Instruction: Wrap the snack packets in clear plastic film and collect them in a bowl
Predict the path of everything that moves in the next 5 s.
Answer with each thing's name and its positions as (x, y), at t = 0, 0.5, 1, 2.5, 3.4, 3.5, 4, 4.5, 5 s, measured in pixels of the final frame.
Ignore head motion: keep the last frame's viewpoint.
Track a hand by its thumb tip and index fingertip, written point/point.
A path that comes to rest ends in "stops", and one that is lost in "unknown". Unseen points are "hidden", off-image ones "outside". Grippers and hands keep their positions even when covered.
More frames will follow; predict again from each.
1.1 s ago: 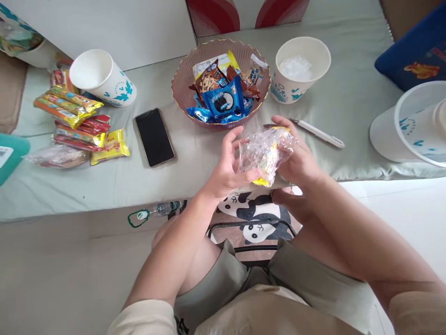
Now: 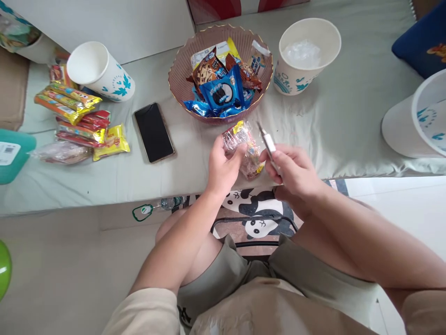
pair of yellow and brown snack bars: (245, 149) (235, 147) (242, 153) (255, 176) (262, 159) (261, 155) (263, 156) (274, 155) (273, 152)
clear plastic film sheet: (242, 146) (230, 144) (237, 152) (249, 199) (256, 181) (256, 182) (262, 178) (280, 161) (269, 156)
white utility knife: (270, 147) (254, 160) (304, 136) (323, 136) stops
left hand: (250, 141)/(238, 136) (230, 138)/(225, 130) (231, 140)/(228, 135) (265, 169)/(253, 140) (252, 164)/(259, 152) (258, 165)/(259, 159) (263, 170)/(261, 168) (272, 171)/(265, 167) (264, 157)/(258, 161)
right hand: (264, 150)/(263, 164) (248, 167)/(254, 179) (296, 143)/(308, 157) (264, 165)/(265, 159) (276, 139)/(281, 129) (275, 140)/(281, 128) (276, 140)/(276, 126) (316, 114)/(309, 101) (292, 127)/(293, 119)

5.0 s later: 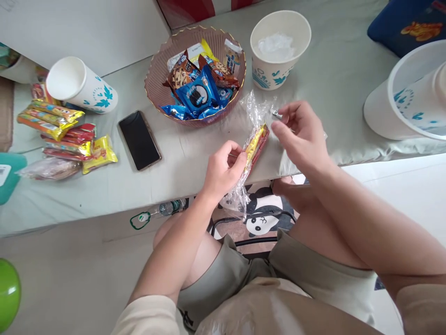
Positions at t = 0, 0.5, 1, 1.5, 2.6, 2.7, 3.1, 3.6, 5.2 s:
pair of yellow and brown snack bars: (256, 149) (259, 145) (263, 156) (262, 149) (258, 157) (258, 157) (258, 157) (248, 151) hidden
clear plastic film sheet: (249, 154) (257, 153) (260, 156) (240, 160) (241, 159) (235, 160) (233, 169) stops
left hand: (247, 154)/(242, 159) (249, 158)/(243, 165) (266, 167)/(249, 162) (211, 172)/(215, 169) unknown
right hand: (271, 122)/(273, 113) (272, 118)/(268, 122) (269, 116)/(270, 121) (257, 171)/(237, 162) (320, 151)/(307, 151) (328, 137)/(310, 135) (273, 152)/(262, 149) (250, 168)/(248, 144) unknown

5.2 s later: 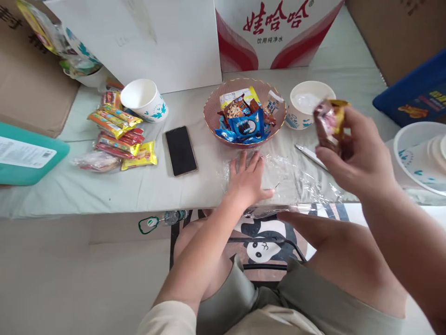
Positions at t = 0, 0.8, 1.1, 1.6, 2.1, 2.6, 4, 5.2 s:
clear plastic film sheet: (286, 179) (273, 177) (280, 173) (285, 188) (263, 182) (256, 165) (286, 165) (286, 172)
left hand: (272, 191)/(262, 159) (272, 190)/(261, 157) (265, 173)/(255, 152) (277, 177)/(274, 163) (231, 143)/(228, 159) (188, 136)/(203, 153) (239, 183)/(234, 186) (233, 167)/(230, 149)

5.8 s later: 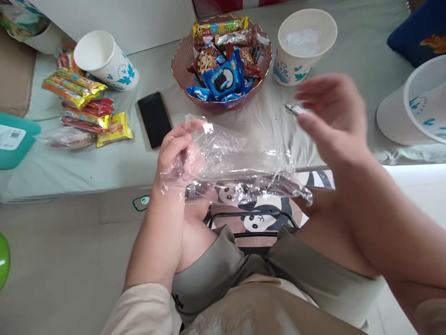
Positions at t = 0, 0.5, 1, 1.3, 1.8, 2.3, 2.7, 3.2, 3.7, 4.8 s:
clear plastic film sheet: (233, 163) (232, 166) (243, 143) (247, 153) (253, 152) (254, 153) (249, 131) (248, 132) (253, 137) (254, 136)
left hand: (197, 133)/(202, 128) (170, 116)/(178, 118) (235, 162)/(234, 166) (233, 164)/(235, 171) (235, 183)/(233, 148) (230, 143)/(225, 133) (213, 119)/(216, 130) (234, 135)/(231, 135) (231, 143)/(229, 139) (251, 150)/(256, 131)
right hand: (289, 123)/(300, 93) (245, 157)/(254, 158) (286, 128)/(272, 152) (295, 154)/(285, 157) (290, 151)/(281, 153) (273, 130)/(281, 126) (265, 128)/(271, 137) (264, 124)/(264, 124) (277, 124)/(279, 145) (255, 149)/(253, 154)

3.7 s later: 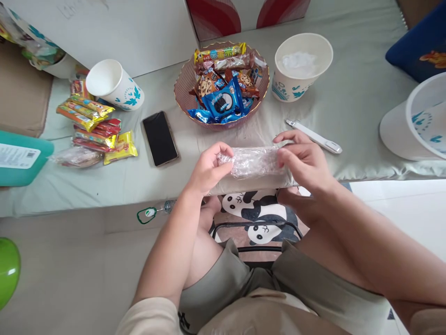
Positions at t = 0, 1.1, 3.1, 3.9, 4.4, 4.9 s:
clear plastic film sheet: (255, 161) (257, 161) hidden hidden hidden (300, 64)
film-wrapped bundle of red snack packets: (100, 131) (100, 131) (100, 131) (90, 130) (106, 153) (229, 192)
film-wrapped bundle of yellow snack bars: (85, 112) (85, 112) (85, 112) (70, 106) (45, 101) (277, 148)
left hand: (234, 163)/(231, 158) (254, 169)/(258, 150) (83, 151)/(111, 168) (18, 177)/(68, 181) (11, 159)/(79, 142) (225, 189)/(232, 158)
right hand: (278, 146)/(281, 164) (257, 171)/(255, 174) (127, 30)/(134, 17) (100, 144)/(74, 121) (118, 179)/(48, 139) (281, 172)/(291, 136)

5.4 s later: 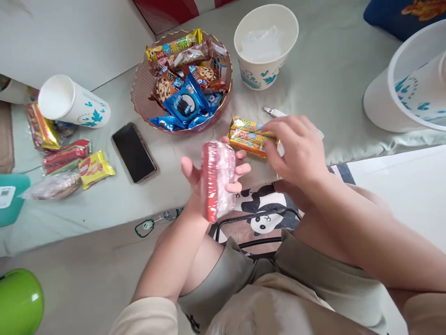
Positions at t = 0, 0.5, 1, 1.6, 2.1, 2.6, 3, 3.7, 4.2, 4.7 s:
white utility knife: (279, 114) (298, 110) (234, 175) (265, 172) (310, 114) stops
film-wrapped bundle of red snack packets: (218, 180) (210, 178) (203, 170) (156, 193) (211, 191) (199, 176) (194, 183) (215, 194) (229, 165) (229, 170)
left hand: (183, 146)/(229, 145) (188, 150)/(217, 144) (208, 163)/(212, 133) (149, 163)/(162, 141) (193, 143)/(210, 152) (178, 142)/(193, 145) (157, 143)/(169, 153) (182, 136)/(202, 147) (236, 170)/(211, 167) (206, 160)/(208, 157)
right hand: (267, 141)/(257, 132) (292, 123)/(293, 118) (226, 181)/(232, 184) (256, 178)/(262, 181) (278, 139)/(274, 132) (228, 187)/(226, 193) (233, 219)/(235, 225) (228, 193)/(226, 169) (221, 180)/(232, 160) (229, 179)/(231, 160)

